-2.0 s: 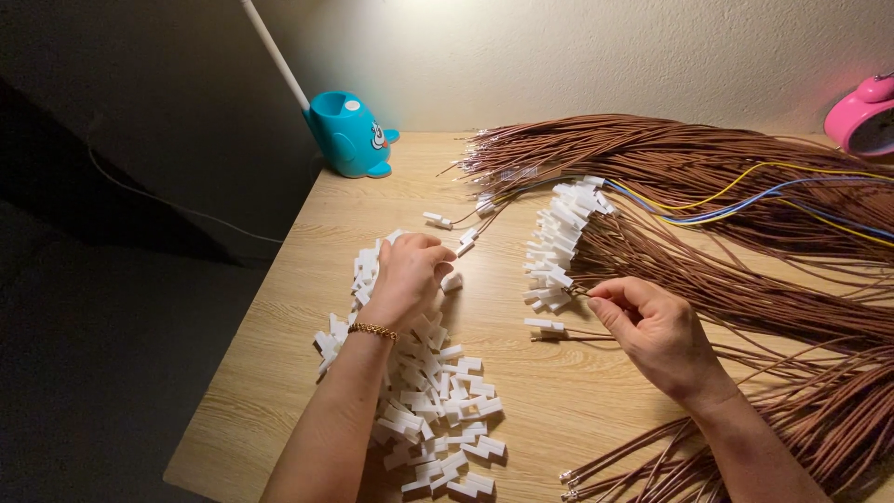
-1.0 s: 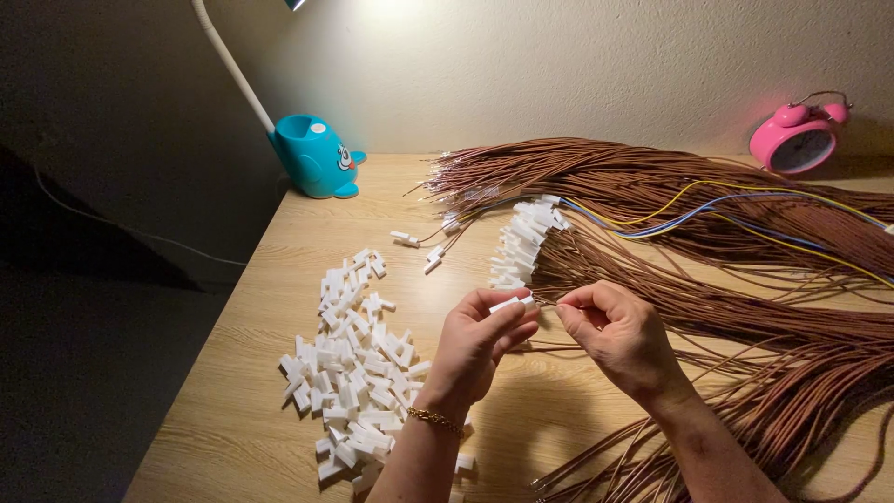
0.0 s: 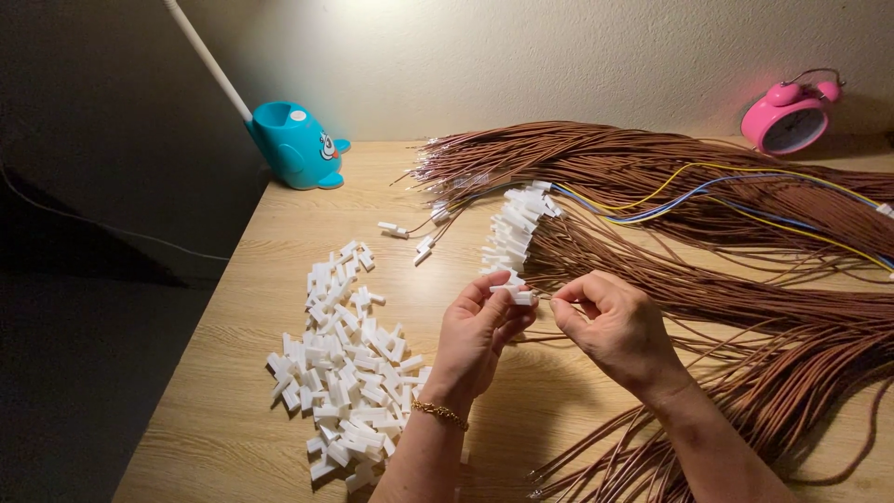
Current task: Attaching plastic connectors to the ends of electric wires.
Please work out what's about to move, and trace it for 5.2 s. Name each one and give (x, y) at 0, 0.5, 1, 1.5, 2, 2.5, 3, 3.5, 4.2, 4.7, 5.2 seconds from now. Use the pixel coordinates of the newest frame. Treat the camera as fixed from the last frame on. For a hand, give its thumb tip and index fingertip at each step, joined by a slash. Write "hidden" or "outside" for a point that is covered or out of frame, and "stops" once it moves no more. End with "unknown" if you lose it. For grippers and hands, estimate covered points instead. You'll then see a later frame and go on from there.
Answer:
white plastic connector: (514, 295) (519, 297) (521, 300) (522, 300) (496, 333) (496, 333) (496, 333) (496, 333) hidden hidden hidden
brown wire: (545, 298) (544, 305) (546, 308) (546, 306) (556, 340) (556, 340) (556, 340) (556, 340) hidden hidden hidden
small bunch of brown wires: hidden hidden hidden hidden (562, 470) (567, 452) (565, 293) (566, 274) (579, 278) (581, 278) (576, 291)
white plastic connector: hidden hidden hidden hidden hidden hidden hidden (484, 299) (516, 280) (514, 289) (511, 291)
left hand: (502, 287)/(506, 274) (509, 293)/(511, 274) (513, 292)/(517, 278) (511, 291)/(515, 276) (489, 272)/(480, 256) (449, 395)/(445, 370) (452, 419)/(451, 409) (480, 282)/(495, 283) (510, 289)/(511, 265) (512, 295)/(509, 279) (507, 287)/(499, 268)
right hand: (556, 304)/(565, 303) (543, 310)/(546, 306) (544, 311)/(549, 311) (543, 307)/(544, 305) (580, 472)/(559, 441) (585, 456)/(593, 446) (569, 311)/(566, 310) (556, 287)/(550, 289) (562, 293)/(559, 287) (563, 295)/(560, 289) (559, 301)/(571, 305)

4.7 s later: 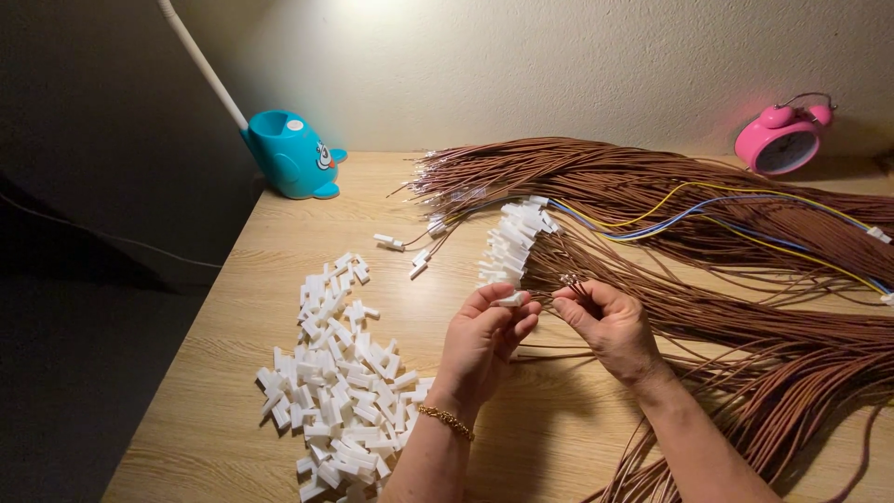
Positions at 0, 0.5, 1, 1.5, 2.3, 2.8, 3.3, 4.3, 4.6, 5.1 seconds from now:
small bunch of brown wires: (577, 289) (572, 301) (573, 301) (572, 300) (574, 298) (573, 296) (577, 297) (561, 300) (586, 281) (575, 284)
left hand: (509, 304)/(507, 289) (505, 297)/(497, 278) (505, 296)/(498, 279) (507, 298)/(501, 279) (510, 298)/(502, 280) (513, 298)/(506, 278) (510, 299)/(507, 277) (530, 306)/(525, 290) (515, 295)/(506, 273) (377, 285)/(355, 273)
right hand: (559, 305)/(557, 300) (556, 312)/(567, 316) (558, 309)/(573, 319) (558, 309)/(574, 318) (561, 309)/(580, 322) (561, 308)/(579, 323) (562, 309)/(578, 324) (552, 310)/(558, 314) (573, 289)/(559, 293) (570, 300)/(574, 294)

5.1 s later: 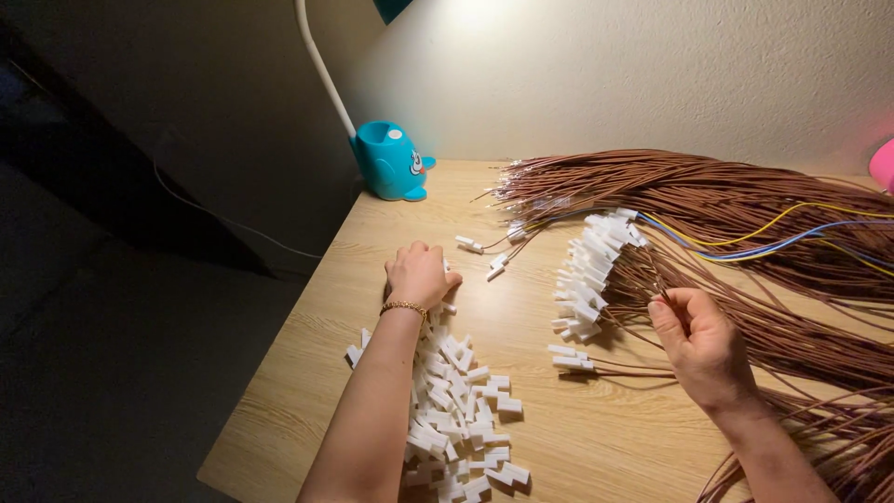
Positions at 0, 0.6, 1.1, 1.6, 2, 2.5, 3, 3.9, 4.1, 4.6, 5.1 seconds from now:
small bunch of brown wires: (662, 292) (653, 300) (649, 292) (642, 301) (645, 302) (649, 304) (648, 305) (639, 309) (640, 308) (635, 309) (633, 311)
white plastic connector: hidden hidden hidden hidden (547, 260) (589, 297) (589, 299) (595, 303) stops
left hand: (457, 275)/(438, 262) (450, 261)/(443, 261) (463, 272)/(463, 270) (485, 293)/(488, 287) (553, 274)/(556, 259) (579, 293)/(590, 292) (581, 294)/(593, 292) (589, 299)/(598, 294) (591, 300)/(599, 296) (599, 302)/(608, 307) (592, 303)/(600, 300)
right hand: (655, 307)/(659, 302) (644, 311)/(649, 305) (642, 310)/(640, 306) (634, 312)/(635, 314) (636, 312)/(639, 318) (639, 311)/(644, 321) (638, 313)/(651, 330) (633, 318)/(641, 329) (633, 317)/(642, 330) (627, 318)/(635, 328) (624, 320)/(629, 324)

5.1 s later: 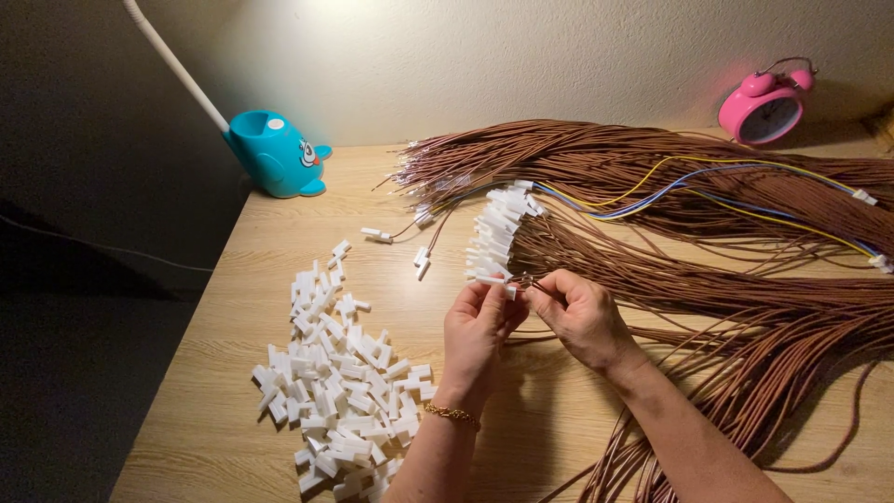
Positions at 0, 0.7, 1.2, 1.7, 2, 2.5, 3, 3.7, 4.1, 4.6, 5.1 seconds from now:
white plastic connector: hidden hidden hidden hidden hidden hidden hidden hidden hidden (462, 262) (492, 267)
left hand: (497, 283)/(505, 278) (505, 286)/(511, 284) (507, 286)/(513, 282) (501, 286)/(507, 279) (500, 290)/(507, 283) (511, 292)/(516, 288) (492, 285)/(498, 285) (494, 285)/(505, 293) (502, 285)/(511, 290) (456, 259)/(466, 261) (487, 263)/(498, 269)
right hand: (528, 295)/(533, 298) (531, 291)/(537, 294) (533, 291)/(540, 298) (529, 300)/(533, 299) (527, 297)/(531, 298) (537, 293)/(544, 296) (515, 290)/(518, 293) (516, 299)/(517, 297) (521, 295)/(522, 294) (539, 286)/(543, 292) (542, 286)/(548, 282)

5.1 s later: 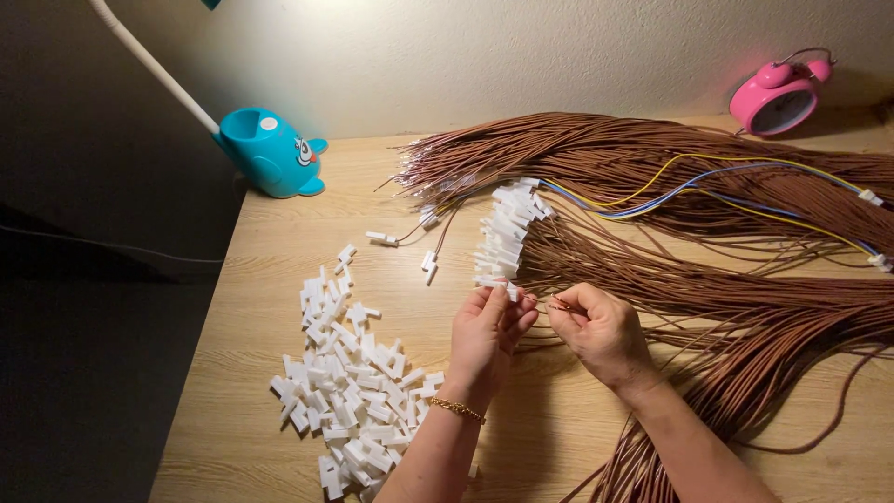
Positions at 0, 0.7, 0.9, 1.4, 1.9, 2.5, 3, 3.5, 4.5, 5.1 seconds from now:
small bunch of brown wires: (562, 305) (558, 306) (560, 309) (559, 311) (560, 312) (563, 283) (559, 285) (552, 291) (557, 299) (557, 303)
white plastic connector: (504, 288) (507, 294) (509, 296) (510, 297) (521, 298) (523, 293) hidden hidden hidden hidden
left hand: (499, 285)/(510, 290) (501, 290)/(510, 294) (502, 291)/(513, 295) (504, 292)/(514, 294) (519, 300)/(527, 299) (507, 297)/(498, 279) (343, 267)/(318, 258) (348, 260)/(340, 258) (497, 307)/(497, 288) (497, 300)/(500, 299)
right hand: (553, 309)/(558, 304) (547, 308)/(557, 304) (547, 311)/(556, 305) (545, 313)/(554, 308) (547, 315)/(551, 309) (557, 298)/(554, 296) (559, 292)/(564, 282) (548, 303)/(549, 293) (547, 312)/(548, 306) (548, 315)/(546, 306)

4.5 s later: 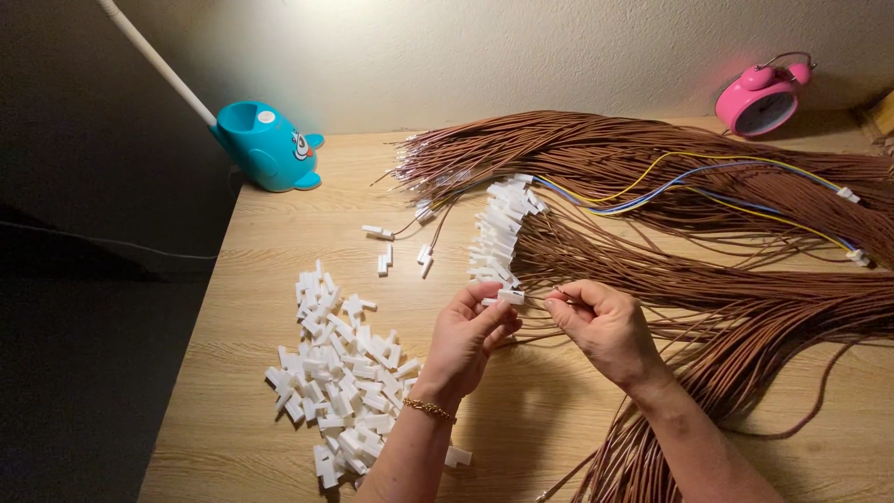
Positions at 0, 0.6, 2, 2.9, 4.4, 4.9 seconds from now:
small bunch of brown wires: (562, 295) (561, 298) (558, 317) (554, 314) (543, 305) (543, 309)
white plastic connector: (507, 298) (511, 296) (510, 305) (527, 307) hidden hidden
white plastic connector: hidden hidden hidden hidden (487, 278) (502, 298)
left hand: (501, 304)/(500, 285) (502, 296)/(504, 295) (497, 291)/(509, 295) (510, 292)/(518, 300) (478, 279)/(484, 272) (490, 291)/(502, 290)

